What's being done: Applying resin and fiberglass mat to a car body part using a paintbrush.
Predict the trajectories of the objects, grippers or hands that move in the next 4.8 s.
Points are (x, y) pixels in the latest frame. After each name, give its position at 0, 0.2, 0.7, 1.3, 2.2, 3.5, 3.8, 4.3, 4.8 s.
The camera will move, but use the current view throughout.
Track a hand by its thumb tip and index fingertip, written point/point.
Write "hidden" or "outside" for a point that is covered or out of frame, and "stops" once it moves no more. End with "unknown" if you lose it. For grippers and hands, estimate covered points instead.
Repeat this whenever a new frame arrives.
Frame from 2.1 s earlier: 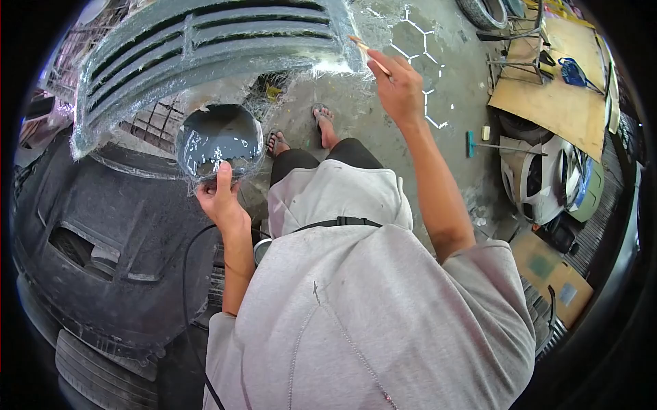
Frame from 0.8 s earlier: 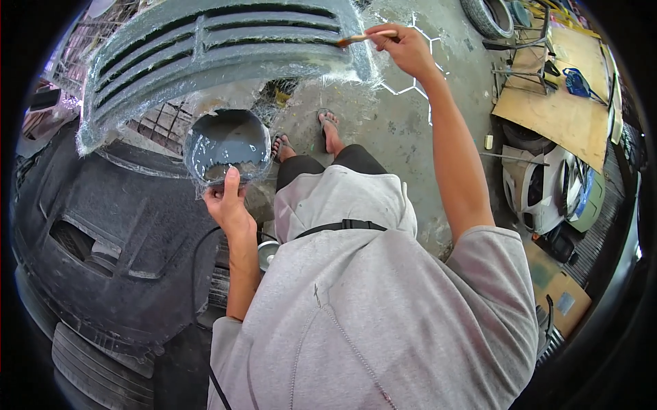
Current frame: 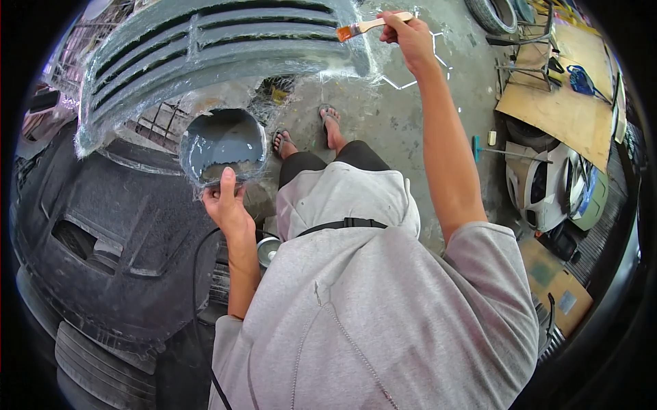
wooden paintbrush with orange bristles: (373, 25) (374, 16) (371, 33) (364, 26) (370, 25) (375, 26) (360, 24) (353, 17) (403, 60)
right hand: (388, 14)/(381, 17) (385, 11)/(378, 13) (386, 25)/(379, 27) (368, 15)/(368, 20) (374, 13)/(376, 19) (380, 17)/(382, 20) (363, 10)/(367, 15) (359, 4)/(365, 9) (413, 57)/(408, 60)

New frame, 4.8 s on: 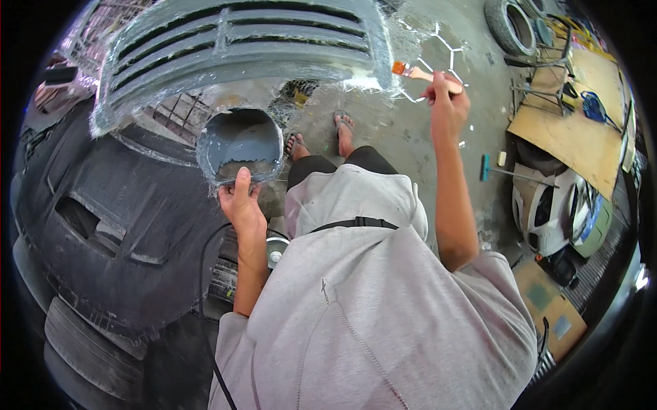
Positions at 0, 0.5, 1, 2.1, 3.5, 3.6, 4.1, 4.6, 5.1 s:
gray plastic resin container: (240, 148) (229, 155) (296, 111) (232, 145) (270, 119) (288, 102) (237, 130) (229, 140) (230, 138)
wooden paintbrush with orange bristles: (425, 77) (423, 84) (362, 82) (333, 67) (331, 110) (361, 97) (411, 81) (418, 87) (320, 55)
left hand: (242, 172)/(231, 169) (229, 177)/(227, 172) (289, 133)/(262, 133) (226, 170)/(218, 164) (275, 152)/(227, 139) (294, 135)/(254, 118) (236, 157)/(227, 155) stops
right hand: (435, 74)/(430, 77) (431, 84)/(426, 83) (366, 94)/(358, 84) (344, 65)/(347, 65) (345, 113)/(337, 102) (382, 85)/(373, 82) (423, 74)/(419, 76) (428, 88)/(427, 86) (327, 57)/(319, 53)

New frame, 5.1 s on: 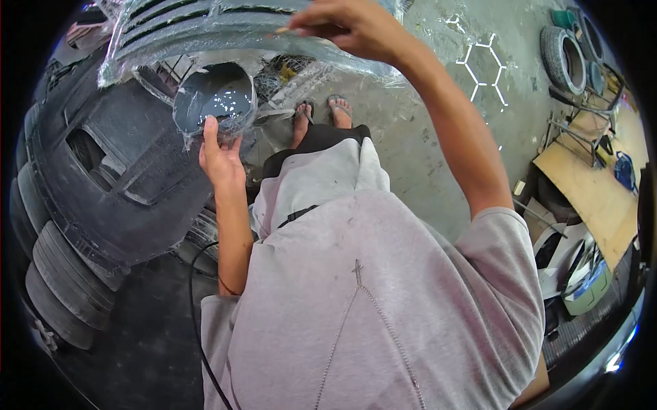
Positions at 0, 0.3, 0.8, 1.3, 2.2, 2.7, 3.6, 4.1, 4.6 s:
gray plastic resin container: (215, 102) (217, 104) (220, 106) (233, 61) (222, 120) (229, 115) (227, 116) (220, 106) (222, 108)
wooden paintbrush with orange bristles: (300, 29) (406, 66) (264, 18) (301, 24) (388, 51) (312, 32) (260, 26) (311, 35) (312, 22)
left hand: (209, 122)/(213, 119) (215, 122)/(214, 119) (213, 126)/(211, 127) (221, 82)/(199, 86) (213, 136)/(218, 133) (217, 130)/(223, 123) (224, 124)/(228, 121) (217, 125)/(228, 119) (223, 125)/(230, 121)
right hand: (306, 32)/(300, 27) (417, 73)/(414, 65) (278, 24)/(272, 14) (311, 2)/(304, 8) (393, 48)/(392, 43) (337, 30)/(321, 32) (261, 15)/(250, 22) (338, 35)/(320, 37) (316, 13)/(315, 11)

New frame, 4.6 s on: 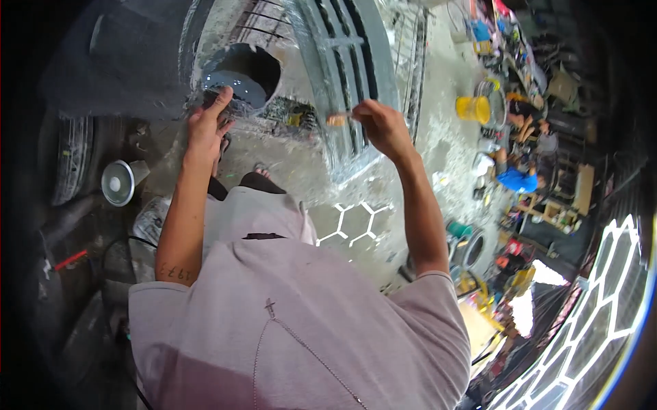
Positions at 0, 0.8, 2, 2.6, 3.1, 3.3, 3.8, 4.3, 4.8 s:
wooden paintbrush with orange bristles: (350, 118) (347, 133) (328, 102) (358, 172) (325, 17) (337, 93) (356, 155) (322, 41) (373, 192)
right hand: (358, 117)/(359, 116) (356, 150)/(350, 142) (340, 121)/(332, 110) (369, 173)/(366, 170) (337, 27)/(331, 20) (352, 112)/(342, 101) (366, 159)/(363, 157) (337, 53)/(327, 47) (382, 207)/(381, 198)

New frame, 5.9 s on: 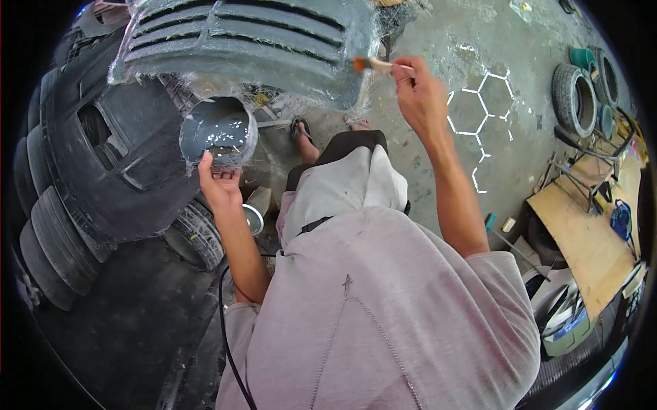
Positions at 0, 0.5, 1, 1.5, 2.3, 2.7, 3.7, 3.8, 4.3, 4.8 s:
wooden paintbrush with orange bristles: (383, 67) (360, 82) (331, 110) (380, 48) (352, 87) (357, 51) (365, 43) (350, 81) (372, 70) (350, 119)
left hand: (205, 154)/(213, 148) (193, 155)/(205, 149) (193, 153)/(203, 149) stops
right hand: (396, 68)/(398, 66) (366, 81)/(371, 77) (334, 123)/(334, 116) (376, 49)/(380, 43) (357, 100)/(352, 89) (373, 54)/(366, 45) (374, 48)/(373, 41) (370, 102)/(359, 89) (384, 66)/(378, 66) (366, 136)/(358, 126)

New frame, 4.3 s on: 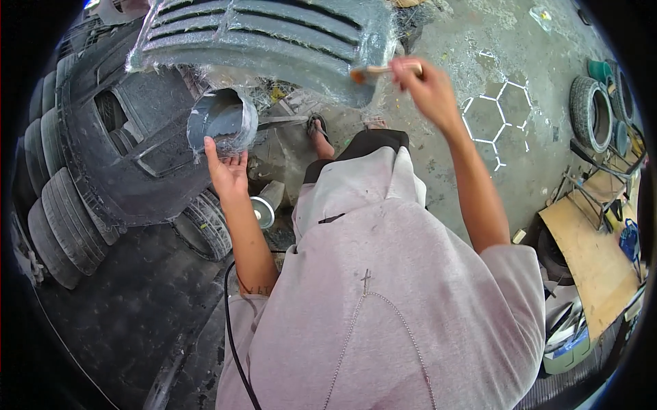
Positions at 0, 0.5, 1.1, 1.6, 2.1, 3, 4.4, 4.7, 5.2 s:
gray plastic resin container: (222, 123) (222, 122) (225, 117) (229, 114) (228, 112) (235, 108) (209, 118) (208, 115) (218, 112)
wooden paintbrush with orange bristles: (385, 71) (362, 119) (282, 59) (344, 89) (320, 62) (195, 50) (233, 57) (214, 13) (221, 22)
left hand: (206, 141)/(217, 139) (205, 141)/(220, 139) (217, 138)/(227, 133) (222, 136)/(229, 131) (224, 130)/(231, 129) (228, 129)/(230, 124) (204, 139)/(202, 137) (203, 129)/(200, 124) (209, 129)/(210, 117)
right hand: (397, 68)/(391, 67) (377, 137)/(369, 126) (285, 44)/(271, 50) (380, 98)/(358, 97) (317, 50)/(310, 50) (215, 44)/(204, 50) (245, 41)/(246, 40) (217, 6)/(223, 3) (227, 21)/(231, 14)

